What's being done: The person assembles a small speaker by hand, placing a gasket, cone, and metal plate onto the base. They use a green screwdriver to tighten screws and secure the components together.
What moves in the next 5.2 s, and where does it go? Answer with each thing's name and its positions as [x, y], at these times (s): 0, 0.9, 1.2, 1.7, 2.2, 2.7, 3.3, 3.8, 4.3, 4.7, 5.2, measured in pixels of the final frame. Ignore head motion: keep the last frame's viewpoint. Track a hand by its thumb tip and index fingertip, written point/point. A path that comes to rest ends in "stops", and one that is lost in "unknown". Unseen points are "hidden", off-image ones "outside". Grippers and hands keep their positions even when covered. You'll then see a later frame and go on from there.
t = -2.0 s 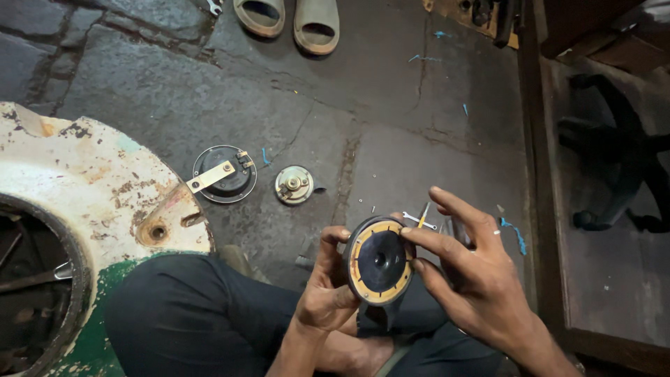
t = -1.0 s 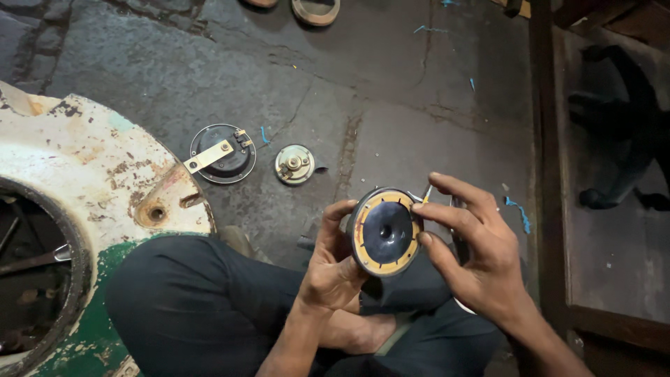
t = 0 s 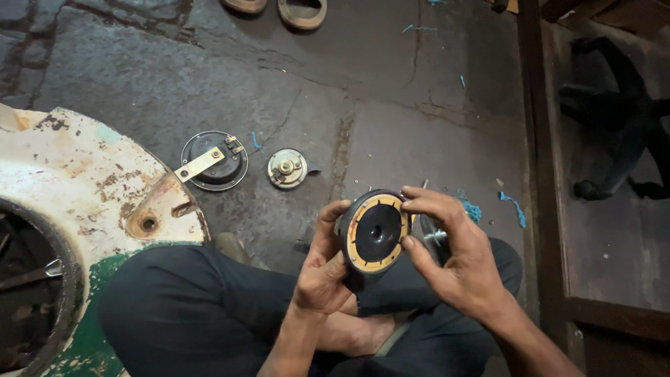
silver diaphragm disc with stud: [434, 238] [431, 236] [432, 236] [430, 239] [427, 243] [423, 238] [419, 230] hidden hidden hidden hidden
left hand: [347, 256]/[346, 202] [353, 261]/[355, 201] [357, 259]/[354, 201] [352, 270]/[353, 204] [353, 264]/[351, 199] [365, 269]/[351, 209] [363, 262]/[351, 203] stops
right hand: [406, 242]/[410, 203] [404, 246]/[403, 207] [405, 242]/[403, 204] [401, 246]/[397, 209] [398, 246]/[390, 205] [401, 244]/[387, 208] [397, 261]/[375, 239] [424, 244]/[421, 209] [438, 233]/[437, 201] [441, 232]/[437, 202] [409, 237]/[404, 205]

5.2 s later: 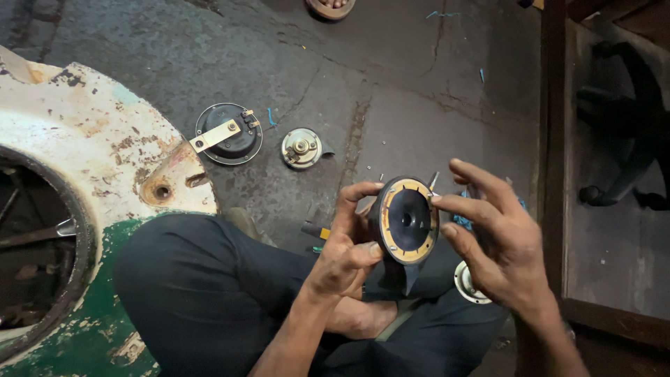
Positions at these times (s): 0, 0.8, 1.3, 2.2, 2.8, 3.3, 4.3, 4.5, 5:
black plastic horn base: [405, 225] [407, 227] [391, 225] [393, 227] [394, 230] [391, 229] [395, 234] [392, 232] [390, 233]
silver diaphragm disc with stud: hidden [462, 222] [418, 224] [419, 222] [417, 222] stops
left hand: [387, 250]/[380, 185] [388, 253]/[386, 187] [391, 252]/[385, 186] [392, 255]/[388, 188] [394, 257]/[388, 190] [392, 256]/[387, 190] [392, 258]/[397, 193] [390, 254]/[394, 190] [387, 254]/[389, 191]
right hand: [442, 228]/[441, 195] [434, 234]/[442, 189] [389, 296]/[445, 176] [429, 229]/[439, 211] [422, 228]/[430, 211] [420, 227]/[424, 211] [412, 245]/[427, 214] [406, 249]/[430, 197] [407, 257]/[423, 190]

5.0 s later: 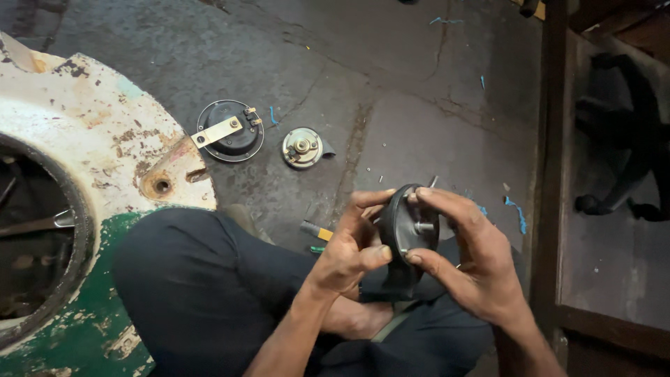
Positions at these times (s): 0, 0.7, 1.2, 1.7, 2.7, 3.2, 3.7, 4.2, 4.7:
black plastic horn base: [392, 235] [392, 234] [393, 235] [393, 235] [392, 235] [393, 237] [395, 236] [403, 255] [400, 256]
silver diaphragm disc with stud: [416, 225] [416, 225] [417, 227] [418, 227] [416, 229] [416, 232] [418, 232] [404, 209] [400, 208]
left hand: [389, 255]/[391, 193] [389, 256]/[391, 195] [389, 257]/[391, 197] [389, 258]/[391, 198] [390, 258]/[389, 198] [392, 259]/[392, 200] [394, 256]/[394, 197] [383, 242]/[377, 178] [384, 239]/[369, 182]
right hand: [409, 259]/[427, 193] [408, 259]/[423, 199] [409, 258]/[423, 199] [410, 259]/[421, 203] [409, 258]/[418, 207] [411, 259]/[413, 216] [412, 257]/[414, 214] [509, 227]/[519, 193] [476, 286]/[507, 245]

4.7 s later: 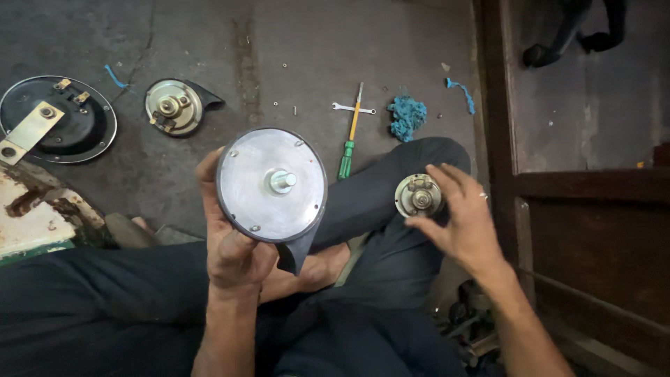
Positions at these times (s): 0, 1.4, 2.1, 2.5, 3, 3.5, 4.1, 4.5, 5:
black plastic horn base: [288, 246] [270, 235] [274, 232] [275, 234] [271, 224] [267, 224] [268, 224] [253, 223] [276, 195]
brass-coloured metal coil housing: [419, 197] [325, 216] [331, 208] [331, 208] [328, 200] [322, 201] [316, 202] [300, 200] [306, 186]
left hand: [253, 239]/[224, 159] [278, 283]/[252, 203] [285, 279]/[255, 207] [287, 279]/[255, 209] [287, 272]/[253, 198] [282, 270]/[249, 196] [277, 268]/[256, 196] [263, 268]/[237, 200] [276, 247]/[254, 179]
right hand: [410, 222]/[431, 169] [315, 257]/[340, 187] [315, 235]/[347, 179] [315, 234]/[344, 177] [322, 237]/[338, 171] [313, 240]/[330, 171] [308, 242]/[328, 170] [294, 240]/[318, 172] [309, 207]/[318, 165]

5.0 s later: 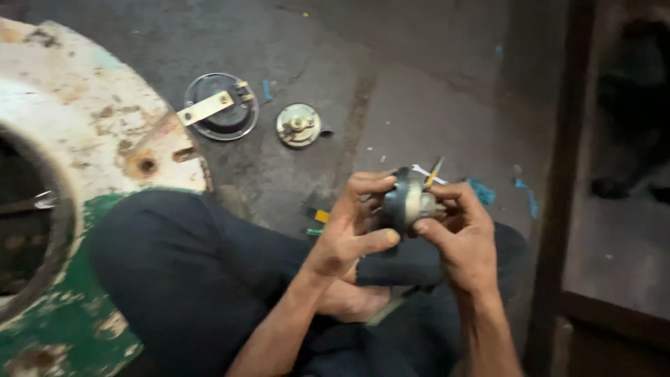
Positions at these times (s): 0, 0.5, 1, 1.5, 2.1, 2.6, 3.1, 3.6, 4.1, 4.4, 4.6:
black plastic horn base: [396, 203] [385, 205] [384, 213] [385, 222] [361, 217] [364, 219] [355, 217] [350, 204] [369, 207] [366, 210] [366, 213]
left hand: [395, 240]/[391, 185] [410, 231]/[391, 185] [410, 237]/[409, 196] [378, 203]/[376, 192] [350, 198]/[351, 192] [358, 194]/[360, 190] [352, 194]/[353, 187] [343, 185]/[343, 178] [378, 210]/[377, 191] [369, 222]/[370, 182] [365, 222]/[370, 183]
right hand: [413, 222]/[428, 193] [412, 207]/[391, 192] [403, 223]/[385, 204] [403, 218]/[386, 213] [389, 216]/[373, 199] [383, 219]/[367, 201] [373, 219]/[357, 204] [379, 210]/[384, 202] [371, 207]/[377, 205] [374, 204]/[374, 197] [369, 208]/[367, 202]

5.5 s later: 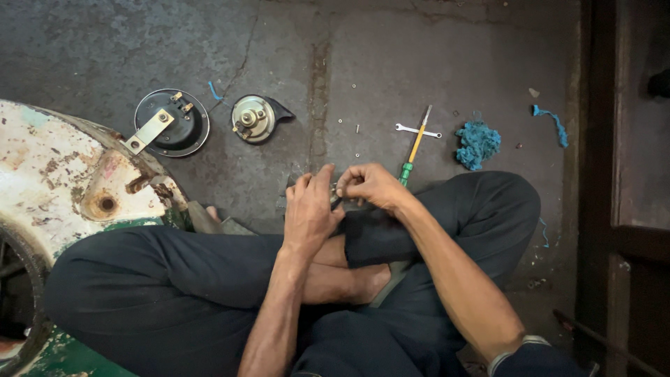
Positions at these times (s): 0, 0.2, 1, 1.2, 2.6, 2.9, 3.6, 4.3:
black plastic horn base: [334, 197] [334, 197] [330, 195] [312, 184] [329, 196] stops
small green screwdriver: hidden hidden hidden hidden [337, 161] [338, 160] [330, 163] [320, 168]
left hand: [339, 207]/[330, 165] [340, 206]/[330, 165] [337, 200]/[330, 181] [318, 181]/[305, 172] [307, 171]/[312, 174] stops
right hand: [342, 192]/[340, 190] [337, 193]/[342, 191] [342, 179]/[343, 181] [330, 217]/[331, 206] [354, 153]/[360, 143] [353, 155]/[358, 144] [346, 165]/[344, 150] [334, 170]/[331, 138]

